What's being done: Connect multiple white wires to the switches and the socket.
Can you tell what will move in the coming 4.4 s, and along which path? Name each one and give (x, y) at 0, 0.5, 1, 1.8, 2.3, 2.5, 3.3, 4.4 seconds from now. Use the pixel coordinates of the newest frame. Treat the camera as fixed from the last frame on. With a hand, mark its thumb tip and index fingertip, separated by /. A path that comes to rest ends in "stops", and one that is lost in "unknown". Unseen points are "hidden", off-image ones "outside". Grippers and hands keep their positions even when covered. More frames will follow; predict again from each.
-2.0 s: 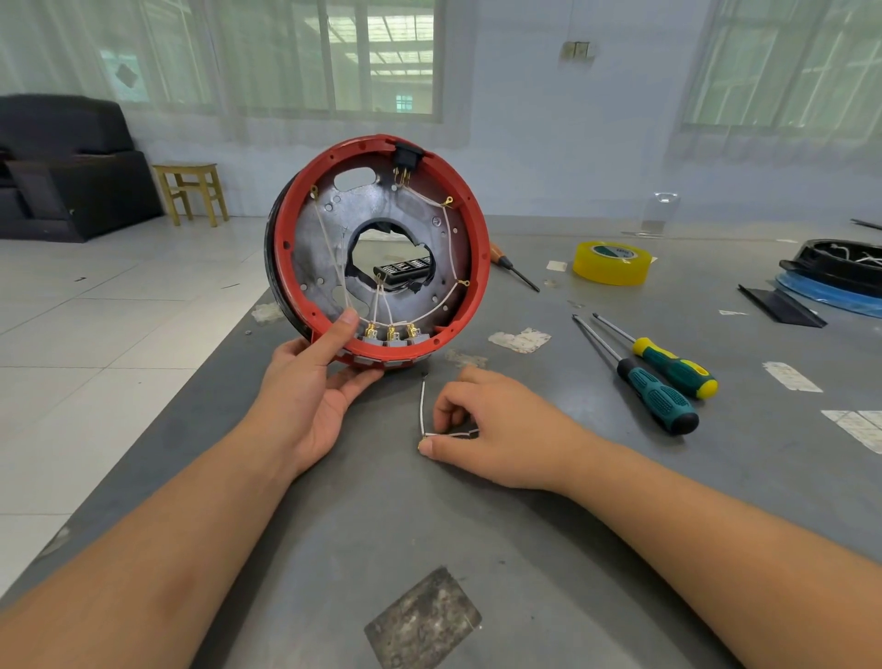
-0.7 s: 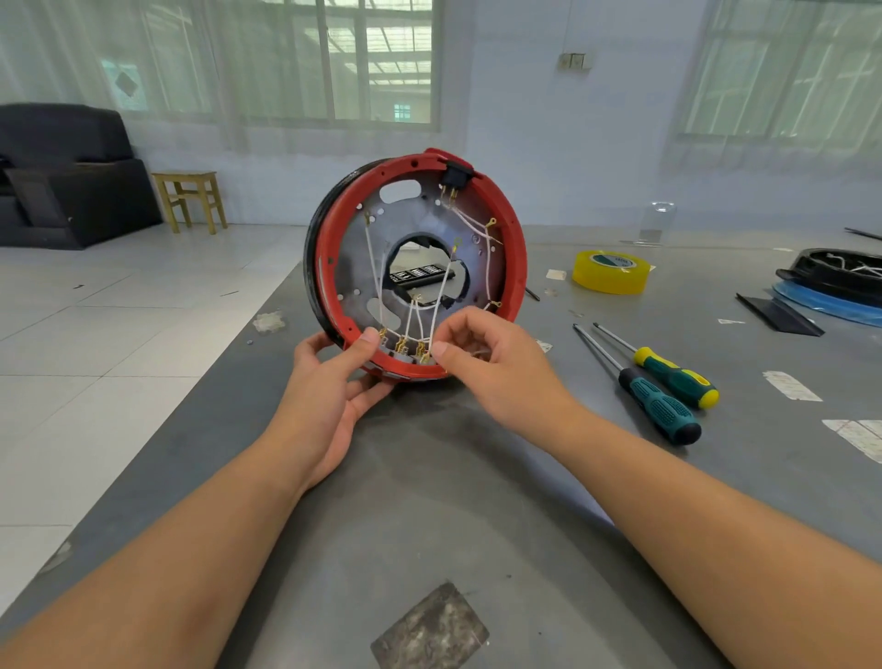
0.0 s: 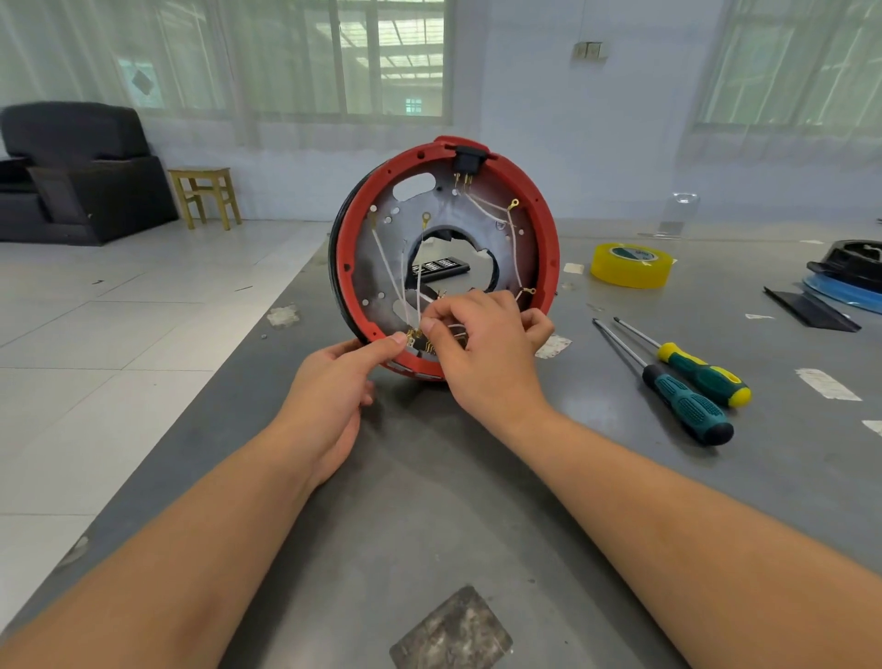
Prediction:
white wire with brass terminals: (419, 297) (408, 301) (404, 305) (404, 309) (400, 310) (400, 310) (411, 307) (402, 307)
right hand: (429, 316)/(428, 326) (419, 317)/(416, 328) (415, 324)/(415, 330) (421, 326)/(415, 337) (418, 330)/(412, 340) (417, 335)/(413, 345) (443, 339)/(432, 334) (444, 326)/(441, 331)

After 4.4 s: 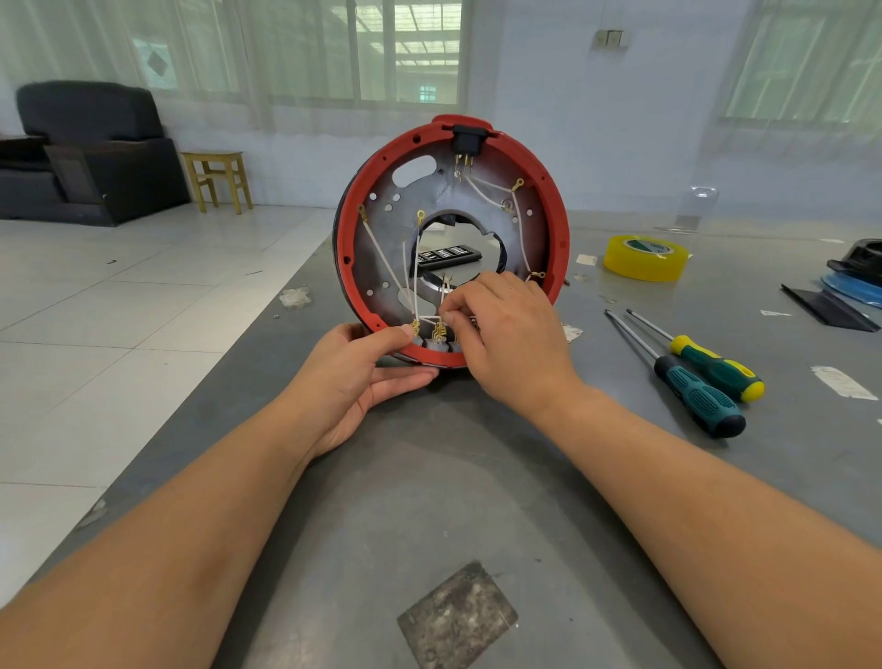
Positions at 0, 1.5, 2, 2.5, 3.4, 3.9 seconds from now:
left hand: (413, 333)/(408, 330) (414, 332)/(408, 329) (412, 333)/(408, 330) (406, 336)/(400, 333) (406, 324)/(389, 323) (394, 308)/(399, 326)
right hand: (456, 310)/(453, 314) (449, 311)/(444, 317) (451, 315)/(446, 319) (454, 324)/(448, 328) (476, 326)/(464, 314) (449, 358)/(460, 314)

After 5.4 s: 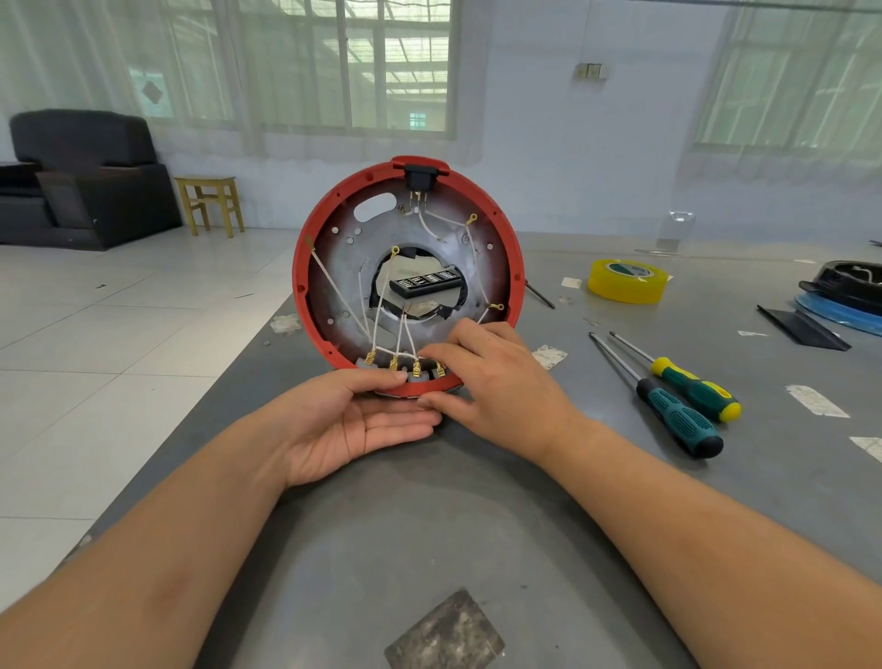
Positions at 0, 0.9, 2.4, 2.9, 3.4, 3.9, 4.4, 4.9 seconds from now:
round red and black appliance base: (409, 277) (424, 278) (422, 278) (424, 279) (436, 276) (440, 276) (435, 278) (444, 280)
white wire with brass terminals: (378, 321) (395, 324) (394, 326) (393, 329) (398, 318) stops
left hand: (410, 387)/(430, 391) (422, 402)/(428, 392) (418, 404)/(427, 396) (419, 406)/(428, 396) (418, 390)/(391, 360) (418, 366)/(397, 353) (422, 381)/(410, 369) (427, 389)/(427, 386)
right hand: (428, 393)/(430, 352) (430, 347)/(432, 354) (425, 349)/(425, 355) (427, 357)/(429, 363) (456, 351)/(438, 345) (457, 359)/(441, 353) (443, 366)/(435, 361) (444, 362)/(438, 359)

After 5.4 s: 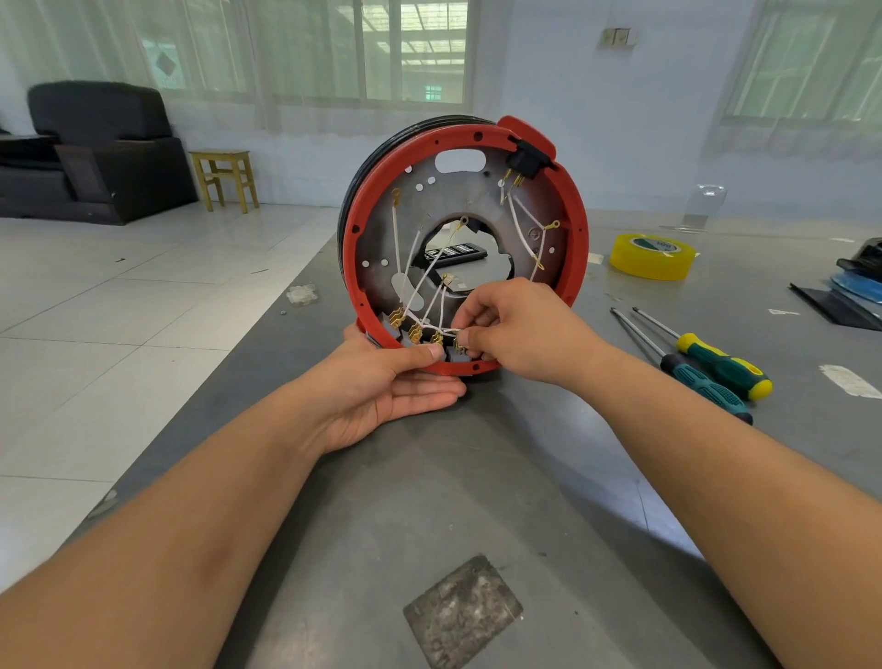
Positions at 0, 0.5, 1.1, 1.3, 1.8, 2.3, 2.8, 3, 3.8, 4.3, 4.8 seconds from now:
round red and black appliance base: (462, 247) (456, 246) (452, 246) (450, 247) (468, 254) (484, 335) (477, 363) (479, 363) (478, 361) (479, 362) (490, 356)
white wire with brass terminals: (418, 286) (412, 286) (406, 285) (406, 286) (429, 287) (429, 287) (427, 340) (424, 337) (428, 340) hidden hidden
left hand: (444, 357)/(439, 347) (442, 356)/(435, 342) (437, 355)/(441, 346) (438, 356)/(443, 350) (429, 300)/(440, 355) (429, 317)/(361, 283) (416, 324)/(435, 316) (417, 321)/(435, 333) (417, 330)/(434, 336) (420, 326)/(438, 322) (470, 386)/(467, 352)
right hand: (462, 333)/(456, 331) (462, 333)/(455, 331) (461, 337)/(452, 334) (463, 338)/(454, 333) (454, 379)/(470, 326) (480, 390)/(489, 343) (527, 295)/(516, 294) (540, 282)/(519, 254) (533, 291)/(487, 273) (606, 296)/(609, 288) (649, 377)/(669, 382)

